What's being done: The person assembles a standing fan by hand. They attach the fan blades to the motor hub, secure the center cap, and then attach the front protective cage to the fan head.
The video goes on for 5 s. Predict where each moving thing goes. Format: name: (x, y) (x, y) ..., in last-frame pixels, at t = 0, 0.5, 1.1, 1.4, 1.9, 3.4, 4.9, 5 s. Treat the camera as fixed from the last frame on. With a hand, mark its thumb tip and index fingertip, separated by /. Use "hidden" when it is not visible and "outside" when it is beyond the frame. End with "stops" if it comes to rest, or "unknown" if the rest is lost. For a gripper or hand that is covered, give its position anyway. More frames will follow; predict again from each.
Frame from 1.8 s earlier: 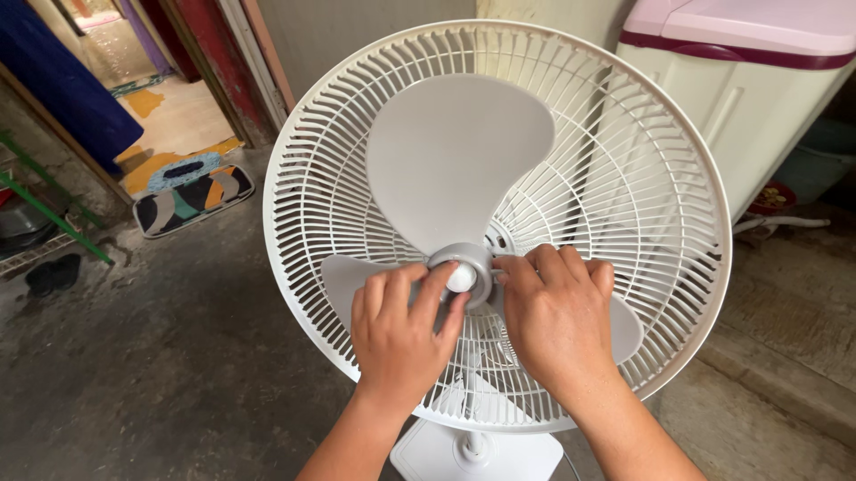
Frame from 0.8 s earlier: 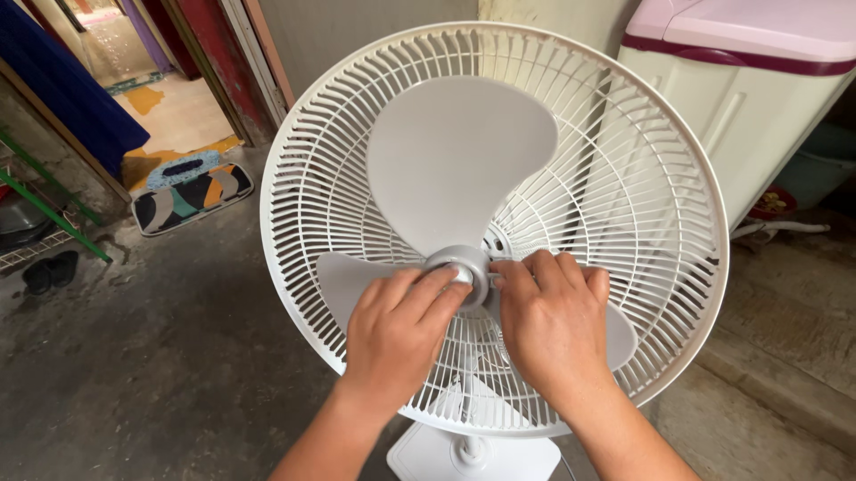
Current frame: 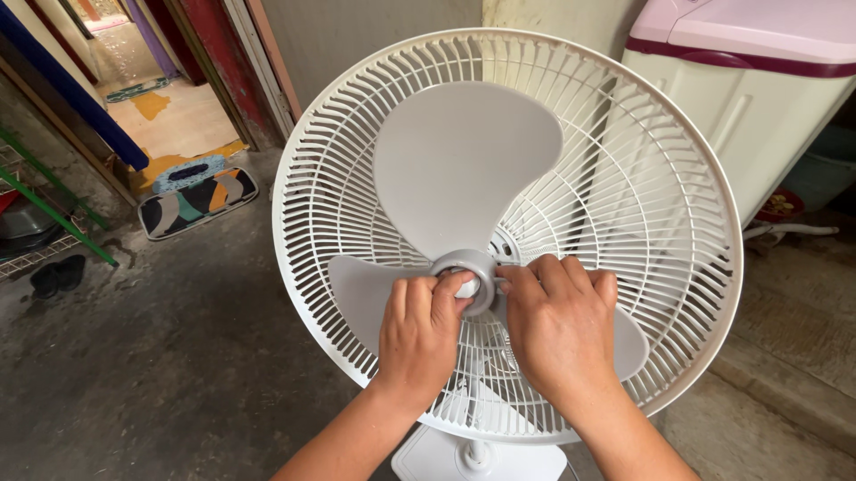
grey three-blade fan propeller: (464, 254) (456, 273) (456, 260) (457, 257) (467, 258) (476, 265) (486, 267) (480, 263)
white standing fan with rear cage: (504, 243) (504, 243) (504, 243) (504, 243) (504, 243) (471, 225) (475, 223) (468, 218)
left hand: (465, 297)/(464, 271) (444, 325)/(437, 268) (421, 311)/(398, 285) (439, 302)/(424, 262) (452, 302)/(442, 284) (479, 311)/(449, 285) (496, 309)/(470, 277) (497, 300)/(464, 265)
right hand: (511, 290)/(504, 274) (490, 336)/(489, 322) (505, 337)/(506, 308) (500, 337)/(492, 284) (505, 343)/(494, 285) (510, 332)/(491, 297) (517, 346)/(507, 297) (512, 345)/(500, 292)

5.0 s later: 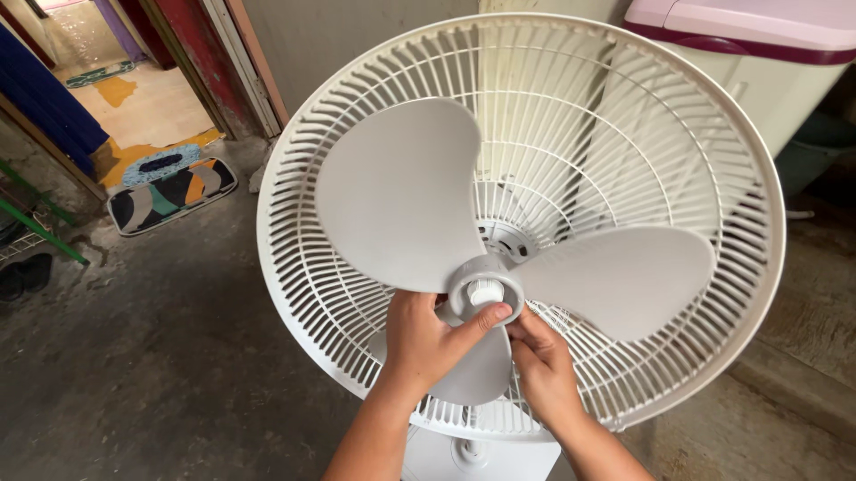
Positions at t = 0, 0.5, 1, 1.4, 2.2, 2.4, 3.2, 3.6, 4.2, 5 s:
left hand: (510, 310)/(471, 272) (496, 321)/(452, 295) (500, 325)/(466, 302) (496, 320)/(472, 304) (474, 317)/(443, 270) (473, 320)/(440, 273) (469, 312)/(438, 275) (474, 309)/(446, 277) (457, 308)/(451, 279) (459, 310)/(457, 285)
right hand: (515, 350)/(502, 296) (516, 336)/(504, 310) (525, 332)/(513, 300) (524, 344)/(510, 305) (501, 355)/(512, 312) (501, 353)/(505, 311) (499, 345)/(502, 296) (509, 336)/(515, 306) (506, 343)/(502, 299) (503, 333)/(500, 290)

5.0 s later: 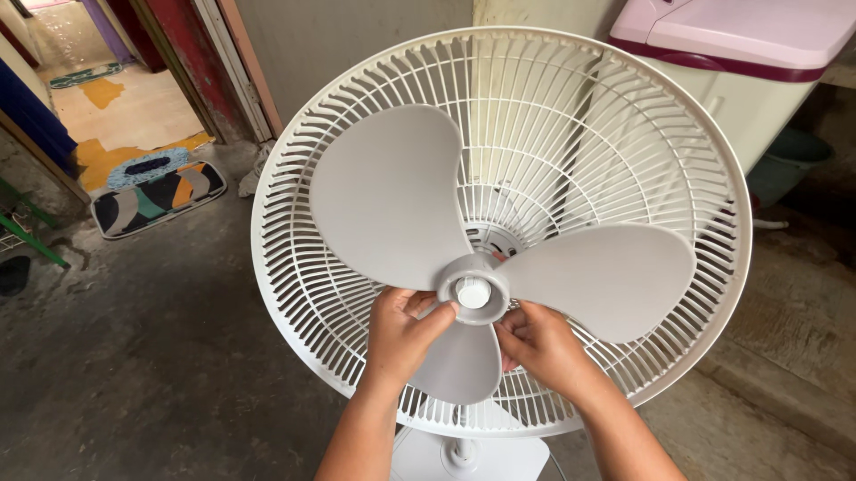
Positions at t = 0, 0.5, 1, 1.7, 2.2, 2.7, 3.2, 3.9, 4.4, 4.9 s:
grey three-blade fan propeller: (472, 267) (472, 265) (471, 267) (479, 274) (496, 292) (484, 329) (512, 295) stops
white front fan cage: hidden hidden hidden hidden hidden hidden (513, 311) (513, 311) (512, 318) (542, 341)
white standing fan with rear cage: (498, 240) (499, 239) (497, 240) (513, 249) outside stops
left hand: (453, 306)/(452, 281) (452, 297)/(438, 266) (450, 303)/(447, 283) (465, 305)/(454, 280) (432, 352)/(419, 314) (440, 398)/(438, 384) (577, 471)/(584, 462) (488, 366)/(457, 355) (482, 326)/(457, 333) (499, 334)/(497, 348)
right hand: (496, 330)/(494, 289) (495, 348)/(498, 299) (492, 352)/(491, 301) (477, 378)/(472, 375) (511, 377)/(525, 375) (540, 391)/(545, 372) (715, 412)/(709, 411) (583, 391)/(576, 387) (589, 406)/(583, 402) (618, 415)/(614, 407)

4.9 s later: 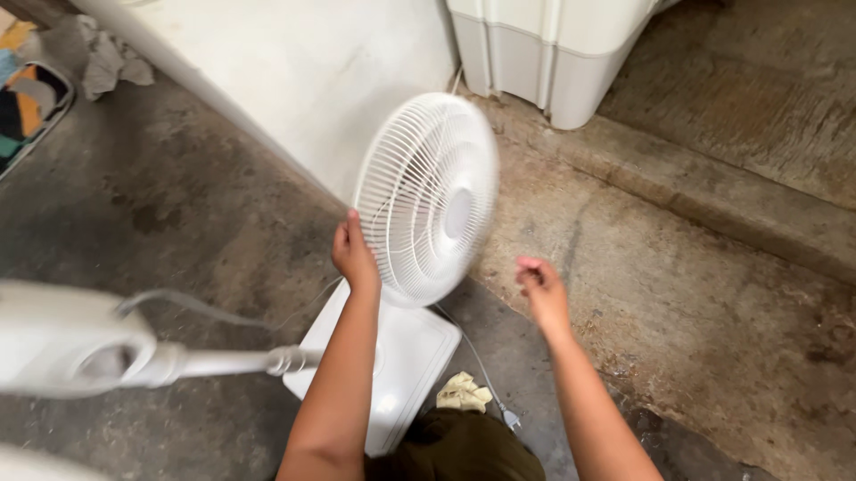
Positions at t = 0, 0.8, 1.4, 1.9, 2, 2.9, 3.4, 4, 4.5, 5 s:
white front fan cage: (428, 200) (433, 349) (53, 377) outside outside outside outside outside outside outside
left hand: (351, 213)/(363, 228) (229, 400)/(258, 376) outside outside outside outside outside outside outside outside
right hand: (524, 268)/(524, 260) (624, 327)/(596, 296) outside/(280, 363) outside/(156, 327) (86, 471)/(143, 319) (146, 425)/(252, 263) (199, 373)/(255, 253) (221, 403)/(287, 303) (235, 392)/(291, 317) (185, 425)/(248, 334)

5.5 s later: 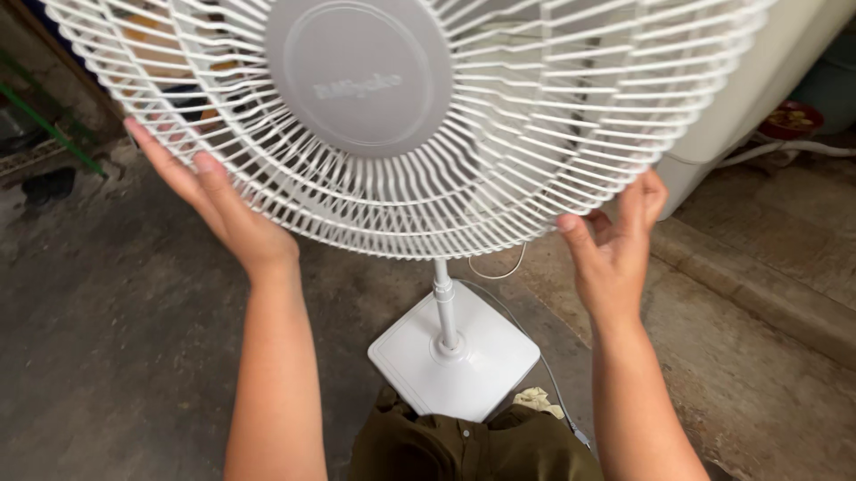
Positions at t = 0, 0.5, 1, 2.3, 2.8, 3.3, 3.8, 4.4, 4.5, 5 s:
white front fan cage: (374, 83) (404, 121) (397, 125) (449, 101) (460, 102) (486, 92) (487, 80) (491, 73) (491, 66) (474, 73)
left hand: (200, 162)/(144, 134) (228, 163)/(181, 139) (236, 195)/(197, 161) (338, 262)/(335, 224) (345, 253)/(356, 233) (344, 255)/(356, 233) (360, 264)/(362, 233) (358, 260)/(362, 227) (361, 262)/(362, 225) (355, 265)/(335, 236)
right hand: (558, 216)/(616, 147) (569, 219)/(638, 161) (561, 264)/(608, 217) (599, 236)/(642, 196) (610, 214)/(699, 183) (593, 243)/(733, 224) (561, 249)/(688, 221) (496, 262)/(639, 210) (503, 259)/(640, 211) (546, 231)/(647, 171)

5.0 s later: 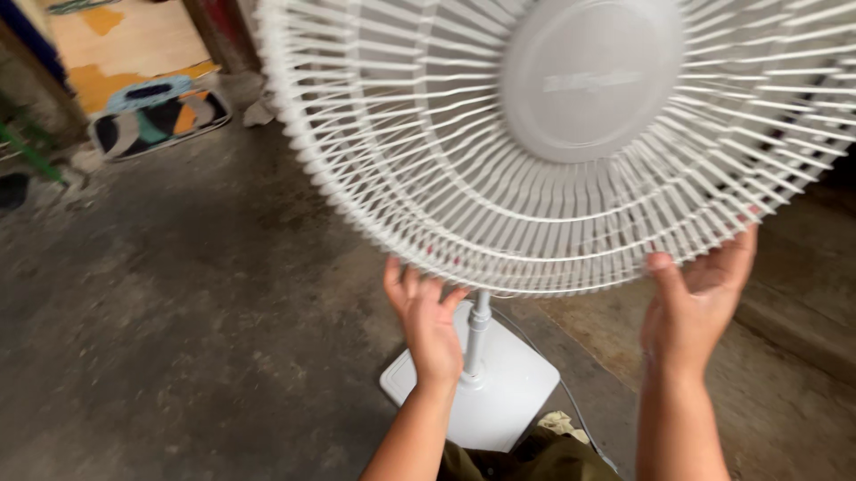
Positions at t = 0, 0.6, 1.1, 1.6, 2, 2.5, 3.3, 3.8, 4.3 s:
white front fan cage: (582, 94) (477, 67) (538, 72) (546, 79) (530, 14) outside outside outside outside
left hand: (432, 283)/(395, 251) (444, 281)/(371, 250) (493, 274)/(403, 268) (648, 265)/(594, 158) (724, 221)/(724, 88) (846, 101)/outside outside (855, 99)/outside outside
right hand: (654, 254)/(746, 199) (694, 245)/(735, 210) (700, 243)/(747, 205) (778, 207)/(766, 167) (721, 195)/(730, 172) (774, 165)/(786, 135) (838, 122)/(846, 102) outside/(806, 66) outside

